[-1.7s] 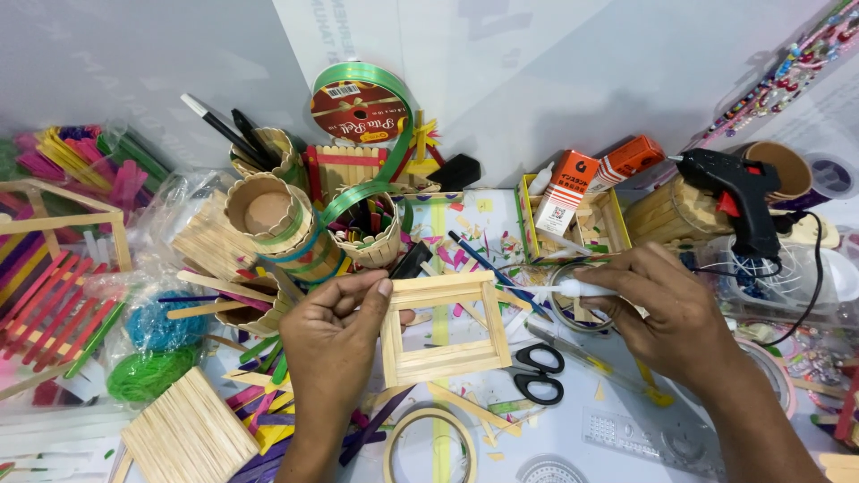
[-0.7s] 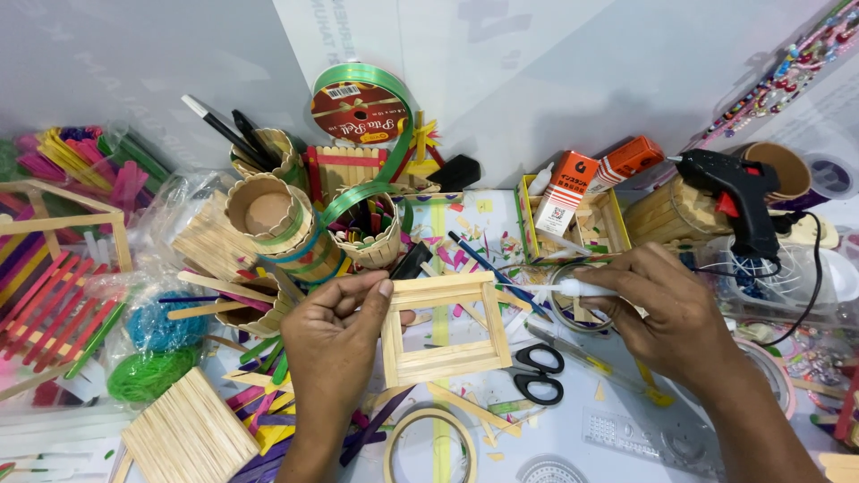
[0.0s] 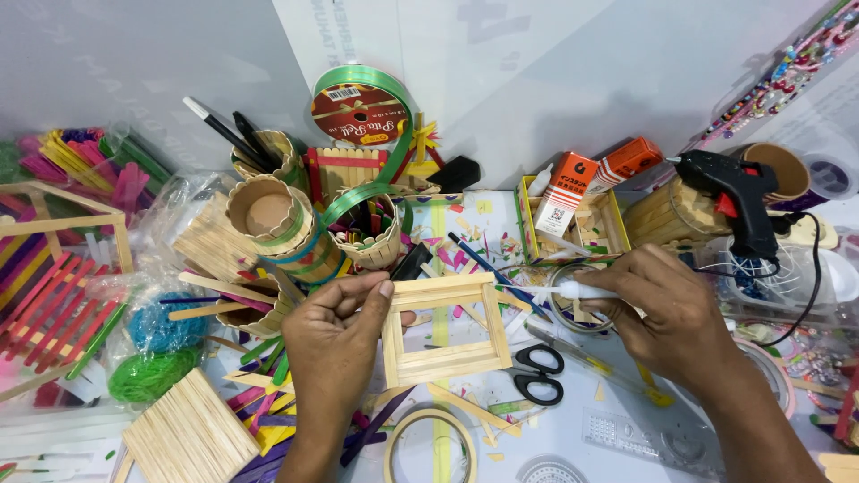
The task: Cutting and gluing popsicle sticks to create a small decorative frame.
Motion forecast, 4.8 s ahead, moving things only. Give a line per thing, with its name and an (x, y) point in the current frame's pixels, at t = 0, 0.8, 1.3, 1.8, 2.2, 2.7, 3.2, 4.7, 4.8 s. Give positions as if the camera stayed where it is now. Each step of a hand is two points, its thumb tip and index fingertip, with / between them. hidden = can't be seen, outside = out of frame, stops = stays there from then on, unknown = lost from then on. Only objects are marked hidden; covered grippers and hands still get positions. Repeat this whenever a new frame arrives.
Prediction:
rectangular popsicle stick frame: (444, 329) (446, 328) (478, 349) (482, 349) (484, 349) (479, 349) (483, 346) stops
small white glue bottle: (580, 290) (612, 272) (576, 290) (584, 293) stops
left hand: (390, 287)/(389, 278) (391, 289)/(390, 278) (424, 303)/(421, 293) (427, 306)/(425, 298) (430, 309)/(427, 297) (424, 307)/(421, 294) (429, 307)/(426, 295) stops
right hand: (583, 298)/(579, 277) (609, 291)/(605, 264) (540, 294)/(556, 316) (541, 297)/(538, 301) (544, 298)/(542, 300) (546, 301)/(538, 300) (545, 298)/(543, 295) (540, 293)/(537, 290) (541, 294)/(536, 289)

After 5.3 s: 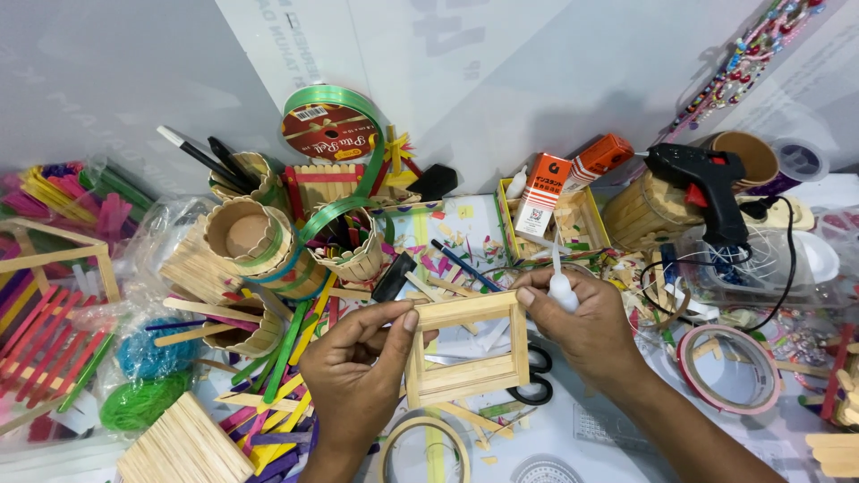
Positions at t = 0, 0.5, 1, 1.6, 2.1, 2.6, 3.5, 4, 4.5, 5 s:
rectangular popsicle stick frame: (466, 347) (466, 348) (467, 341) (474, 318) stops
small white glue bottle: (562, 293) (565, 285) (564, 287) (562, 288) (578, 277) (542, 305) (492, 316) (493, 316) (493, 315) (535, 290)
right hand: (522, 295)/(517, 290) (536, 286)/(516, 288) (522, 292)/(521, 283) (519, 302)/(523, 287) (540, 282)/(530, 278) (553, 315)/(531, 283) (499, 321)/(484, 301) (506, 316)/(488, 300) (508, 313)/(488, 299) (533, 314)/(529, 278)

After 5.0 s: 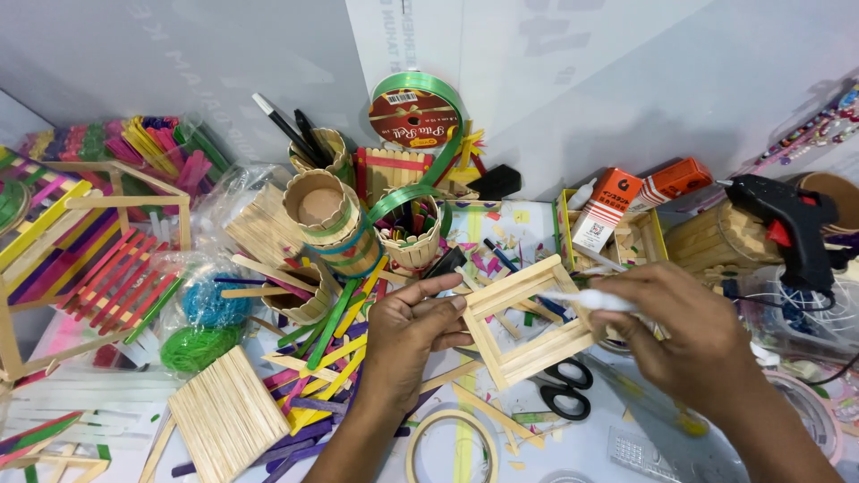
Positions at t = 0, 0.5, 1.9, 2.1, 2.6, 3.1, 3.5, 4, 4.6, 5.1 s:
rectangular popsicle stick frame: (529, 322) (534, 325) (580, 345) (581, 343) (580, 340) (579, 339) (553, 345) (564, 334) (554, 338) (551, 340)
small white glue bottle: (600, 301) (674, 286) (699, 326) (704, 330) (704, 333) (709, 331) (650, 351) (676, 310) (667, 316) (660, 312)
left hand: (464, 300)/(463, 280) (467, 304)/(463, 279) (525, 356)/(525, 328) (522, 360)/(524, 332) (520, 359)/(523, 333) (516, 368)/(532, 321) (556, 365)/(547, 320) (522, 343)/(507, 291) (502, 327)/(501, 310) (499, 327)/(501, 316)
right hand: (594, 324)/(596, 288) (658, 294)/(661, 280) (643, 328)/(639, 306) (649, 331)/(648, 310) (647, 332)/(647, 311) (652, 331)/(653, 311) (589, 347)/(593, 324) (629, 306)/(632, 297) (618, 312)/(621, 301) (610, 307)/(611, 297)

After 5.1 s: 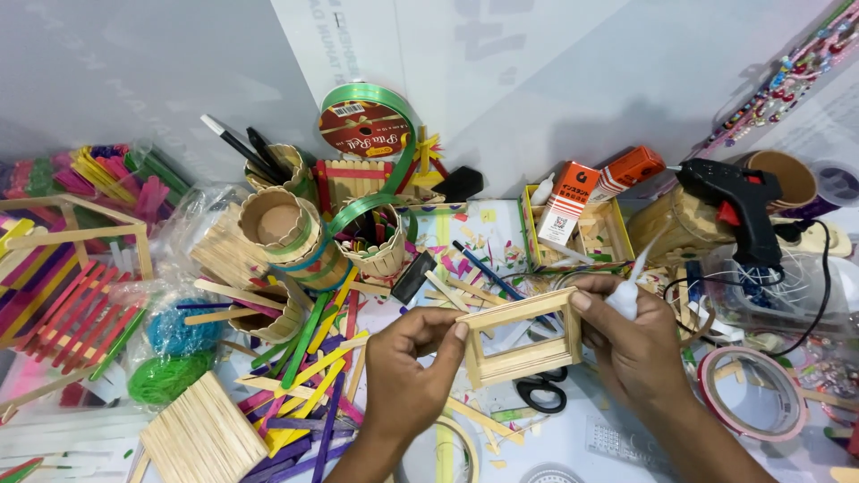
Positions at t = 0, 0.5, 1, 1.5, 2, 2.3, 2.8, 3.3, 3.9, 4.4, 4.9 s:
rectangular popsicle stick frame: (519, 337) (532, 346) (518, 333) (516, 336) (517, 337) (518, 337) (519, 338) (519, 336) (522, 341) (531, 347) (547, 364)
small white glue bottle: (623, 299) (625, 285) (590, 311) (544, 331) (537, 331) (538, 332) (539, 332) (591, 297) (609, 274) (598, 284) (598, 289)
left hand: (465, 329)/(467, 317) (467, 328)/(471, 327) (444, 319)/(449, 321) (447, 320)/(453, 323) (448, 322)/(453, 324) (447, 322)/(453, 325) (447, 323)/(454, 324) (447, 322)/(452, 323) (452, 322)/(459, 323) (465, 330)/(469, 327) (480, 352)/(482, 348)
right hand: (575, 298)/(577, 289) (583, 285)/(579, 284) (591, 329)/(568, 289) (560, 336)/(541, 313) (553, 337)/(531, 315) (551, 338)/(533, 314) (552, 335)/(533, 316) (584, 321)/(586, 287) (593, 282)/(600, 269) (560, 289)/(557, 285) (558, 297)/(556, 293)

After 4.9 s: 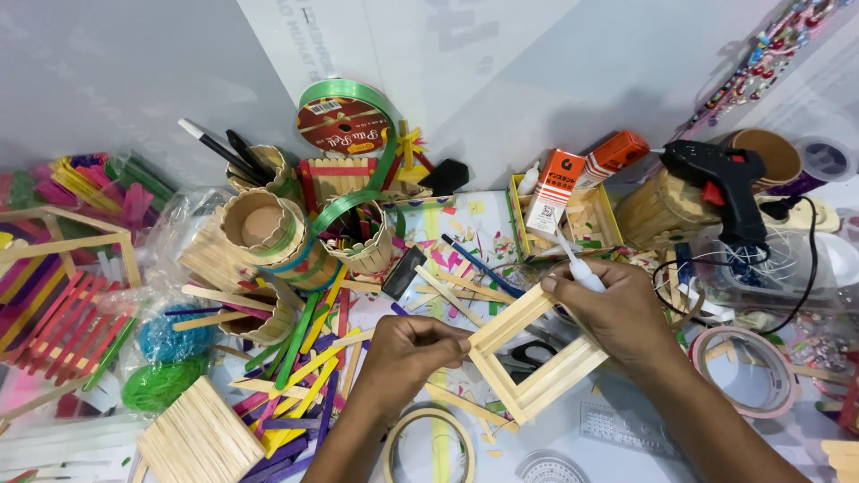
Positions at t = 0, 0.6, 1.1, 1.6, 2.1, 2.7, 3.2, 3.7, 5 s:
rectangular popsicle stick frame: (537, 352) (536, 352) (540, 345) (538, 348) (537, 346) (531, 326) (535, 331) (530, 326) (517, 332)
small white glue bottle: (585, 275) (583, 276) (590, 273) (590, 274) (589, 274) (629, 287) (652, 317) (649, 326) (597, 289)
left hand: (470, 343)/(472, 339) (468, 348)/(473, 339) (471, 341)/(475, 335) (473, 339)/(476, 333) (472, 337)/(475, 333) (463, 344)/(469, 312) (481, 354)/(475, 323) (477, 355)/(474, 332) (535, 372)/(542, 356)
right hand: (545, 285)/(544, 281) (542, 285)/(544, 287) (547, 279)/(550, 282) (546, 282)/(549, 279) (545, 282)/(551, 283) (585, 289)/(579, 272) (602, 317)/(595, 289) (598, 323)/(591, 298) (555, 283)/(554, 281)

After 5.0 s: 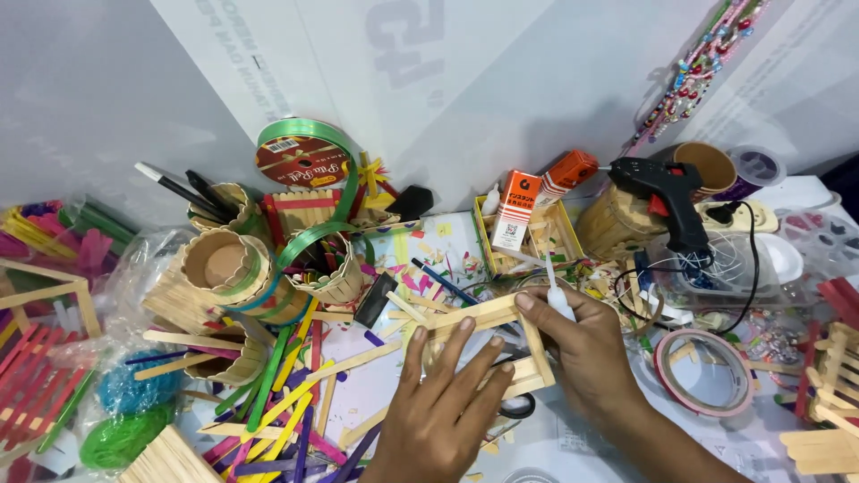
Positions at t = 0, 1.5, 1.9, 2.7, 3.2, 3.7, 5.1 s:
rectangular popsicle stick frame: (486, 352) (417, 342) (415, 344) (416, 345) (414, 345) (414, 345) (456, 351)
small white glue bottle: (560, 303) (565, 306) (563, 306) (566, 307) (565, 308) (566, 307) (557, 331)
left hand: (503, 391)/(509, 374) (389, 356)/(381, 317) (391, 358)/(386, 318) (389, 359)/(384, 320) (389, 361)/(382, 321) (389, 359)/(381, 320) (427, 368)/(430, 360)
right hand: (520, 300)/(520, 297) (565, 317)/(557, 287) (564, 316)/(556, 289) (566, 314)/(557, 289) (566, 314)/(557, 288) (567, 315)/(559, 290) (500, 362)/(511, 324)

